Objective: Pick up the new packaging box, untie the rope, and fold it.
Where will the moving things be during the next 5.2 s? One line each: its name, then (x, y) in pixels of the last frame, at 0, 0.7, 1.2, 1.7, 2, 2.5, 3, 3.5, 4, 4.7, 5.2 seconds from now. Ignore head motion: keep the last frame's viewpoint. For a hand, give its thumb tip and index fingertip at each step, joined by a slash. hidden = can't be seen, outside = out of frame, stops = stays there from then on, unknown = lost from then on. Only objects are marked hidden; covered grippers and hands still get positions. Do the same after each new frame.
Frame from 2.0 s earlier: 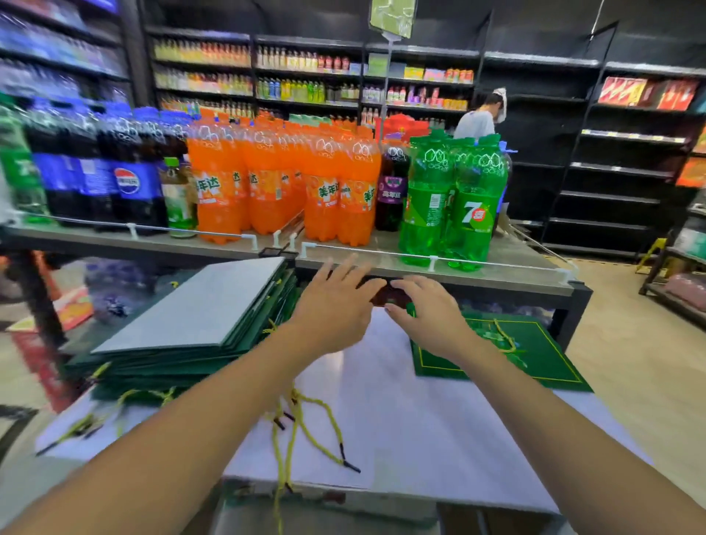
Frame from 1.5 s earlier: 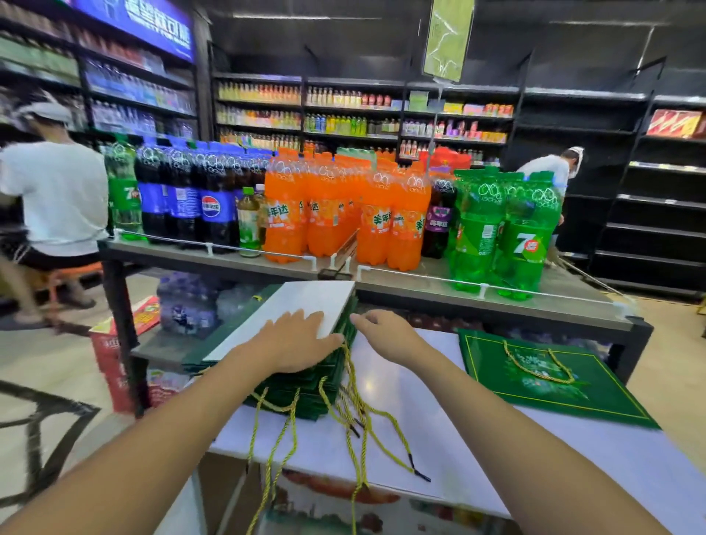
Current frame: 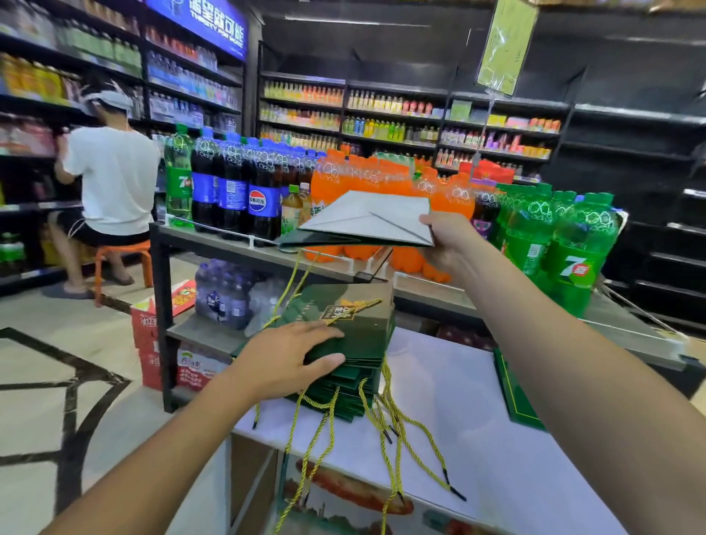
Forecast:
green paper gift bag with yellow rope handles: (362, 223) (450, 195) (551, 358) (557, 385) (515, 401) (522, 403) (514, 408) (499, 393) (489, 396) stops
left hand: (341, 353)/(343, 329) (341, 350)/(343, 331) (453, 291)/(425, 256) (472, 355)/(476, 356) (455, 374)/(438, 351) (513, 421)/(514, 436) (528, 405)/(555, 391) (497, 429)/(512, 427) (501, 441)/(510, 423) (501, 441)/(510, 427) (501, 440)/(506, 415)
right hand: (417, 225)/(412, 220) (509, 193)/(496, 186) (584, 307)/(565, 295) (578, 372)/(573, 350) (532, 428)/(529, 408) (526, 430)/(525, 408) (552, 424)/(533, 442) (537, 438)/(536, 428) (574, 434)/(546, 414) (560, 443)/(531, 410) (539, 482)/(532, 473)

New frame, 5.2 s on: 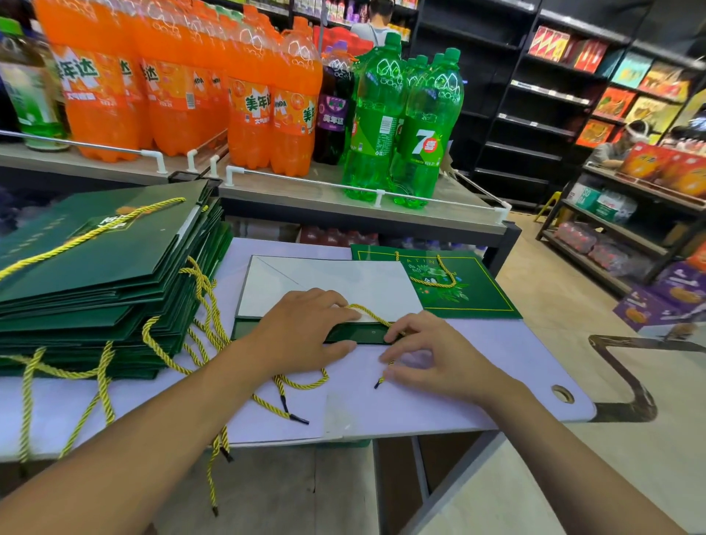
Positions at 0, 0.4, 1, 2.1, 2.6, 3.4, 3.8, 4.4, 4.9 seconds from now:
left hand: (353, 339)/(359, 310) (355, 333)/(365, 316) (354, 326)/(361, 316) (348, 306)/(356, 305) (349, 305)/(358, 307) (352, 297)/(342, 305) (351, 300)/(346, 305) (317, 330)/(299, 284) (316, 336)/(301, 290)
right hand: (388, 370)/(382, 362) (395, 313)/(381, 311) (387, 315)/(382, 324) (382, 321)/(376, 337) (374, 317)/(368, 333) (369, 305)/(360, 330) (371, 318)/(366, 345) (377, 298)/(379, 304) (349, 273)/(348, 269)

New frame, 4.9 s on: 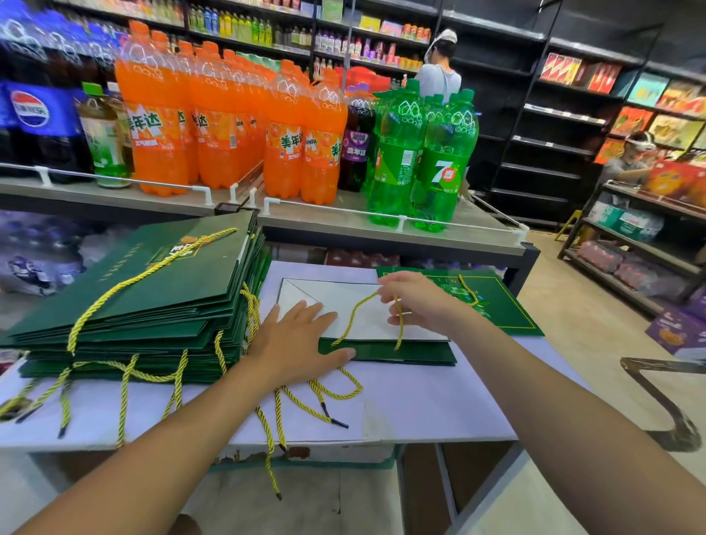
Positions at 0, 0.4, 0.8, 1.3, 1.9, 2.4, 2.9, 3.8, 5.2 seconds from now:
green paper gift bag with yellow rope handles: (362, 318) (361, 319) (359, 322) (361, 322) (364, 318) (385, 292) (406, 262) (385, 327) (388, 328)
left hand: (351, 350)/(334, 309) (352, 354)/(335, 310) (351, 356)/(336, 313) (352, 355)/(336, 312) (336, 290)/(328, 283) (295, 217)/(310, 207) (386, 324)/(383, 272) (371, 351)/(356, 358) (369, 301)/(369, 313)
right hand: (379, 293)/(377, 289) (351, 297)/(351, 303) (351, 300)/(353, 303) (355, 297)/(371, 285) (361, 348)/(360, 338) (367, 309)/(367, 292) (452, 280)/(448, 270) (411, 348)/(411, 346) (372, 345)/(372, 348)

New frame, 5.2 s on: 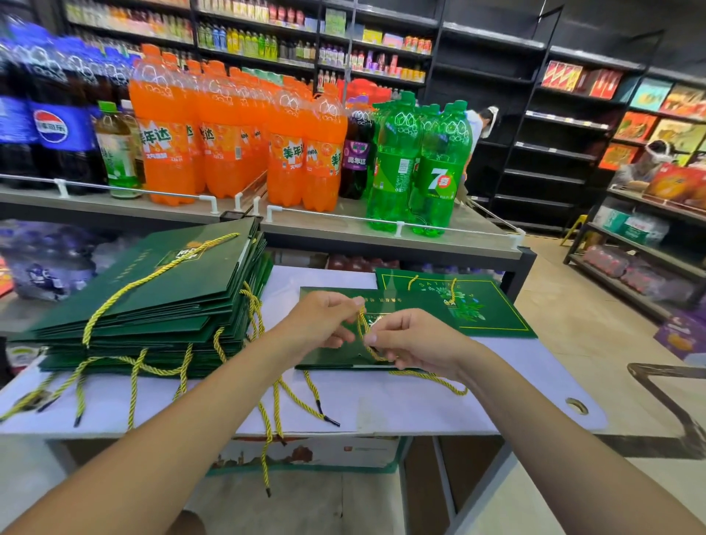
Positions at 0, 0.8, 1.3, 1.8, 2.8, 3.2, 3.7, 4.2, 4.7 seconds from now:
left hand: (363, 302)/(363, 313) (351, 361)/(352, 340) (351, 355)/(352, 340) (346, 336)/(353, 344) (335, 323)/(344, 336) (333, 320)/(340, 334) (346, 335)/(348, 345) (346, 351)/(343, 333) (347, 356)/(347, 324)
right hand: (365, 343)/(366, 346) (363, 346)/(368, 353) (357, 341)/(358, 347) (358, 339)/(357, 349) (354, 339)/(349, 348) (352, 339)/(345, 346) (378, 332)/(385, 325) (369, 288)/(368, 291) (364, 302)/(373, 311)

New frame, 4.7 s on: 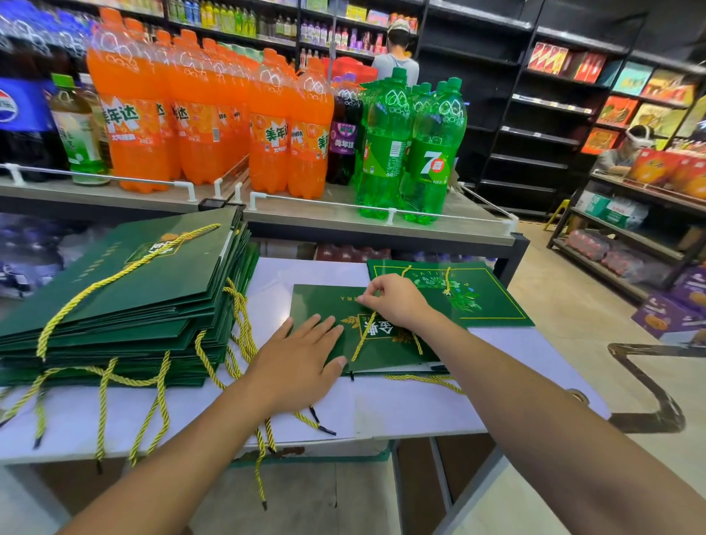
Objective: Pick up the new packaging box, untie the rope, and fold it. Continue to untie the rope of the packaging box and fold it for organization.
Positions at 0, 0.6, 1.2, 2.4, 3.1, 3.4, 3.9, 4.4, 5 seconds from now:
green paper gift bag with yellow rope handles: (377, 328) (385, 326) (391, 344) (387, 345) (449, 228) (455, 253) (447, 287) (455, 287) (455, 287)
green paper gift bag with yellow rope handles: (127, 269) (127, 269) (127, 269) (127, 269) (127, 269) (127, 269) (127, 269) (127, 269) (155, 275)
left hand: (342, 353)/(340, 318) (334, 339)/(329, 308) (338, 332)/(332, 308) (328, 346)/(306, 305) (375, 226)/(373, 201) (388, 259)/(389, 241) (383, 289)/(382, 276) (344, 254)/(359, 227) (241, 308)/(223, 251)
right hand: (357, 294)/(367, 304) (438, 322)/(464, 315) (442, 333)/(461, 326) (456, 348)/(469, 334) (510, 242)/(515, 228) (509, 261)/(515, 249) (499, 304)/(499, 294) (402, 292)/(401, 272) (345, 322)/(342, 310)

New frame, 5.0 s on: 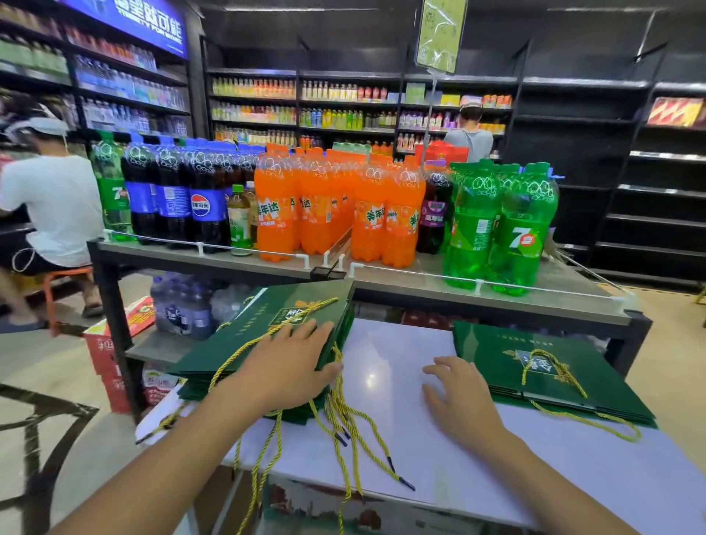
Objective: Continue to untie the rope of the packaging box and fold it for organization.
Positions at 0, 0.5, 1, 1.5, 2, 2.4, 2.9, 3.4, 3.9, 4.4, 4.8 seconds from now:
green paper gift bag with yellow rope handles: (276, 328) (362, 326) (482, 353) (475, 393) (474, 396) (473, 395) (480, 398) (481, 400) (480, 400) (456, 376) (458, 376)
left hand: (342, 364)/(331, 316) (446, 392)/(425, 328) (446, 432)/(470, 382) (435, 431)/(444, 407) (437, 427)/(443, 404) (438, 431)/(443, 406) (434, 427)/(439, 408) (432, 426)/(437, 411) (434, 418)/(438, 413) (419, 399)/(429, 392) (416, 393)/(426, 390)
right hand: (427, 388)/(426, 376) (419, 332)/(404, 325) (492, 405)/(482, 388) (476, 416)/(473, 428) (531, 426)/(537, 433) (458, 397)/(453, 375) (461, 406)/(462, 408) (455, 419)/(448, 417) (456, 425)/(447, 421) (445, 399)/(432, 395) (444, 402)/(445, 416)

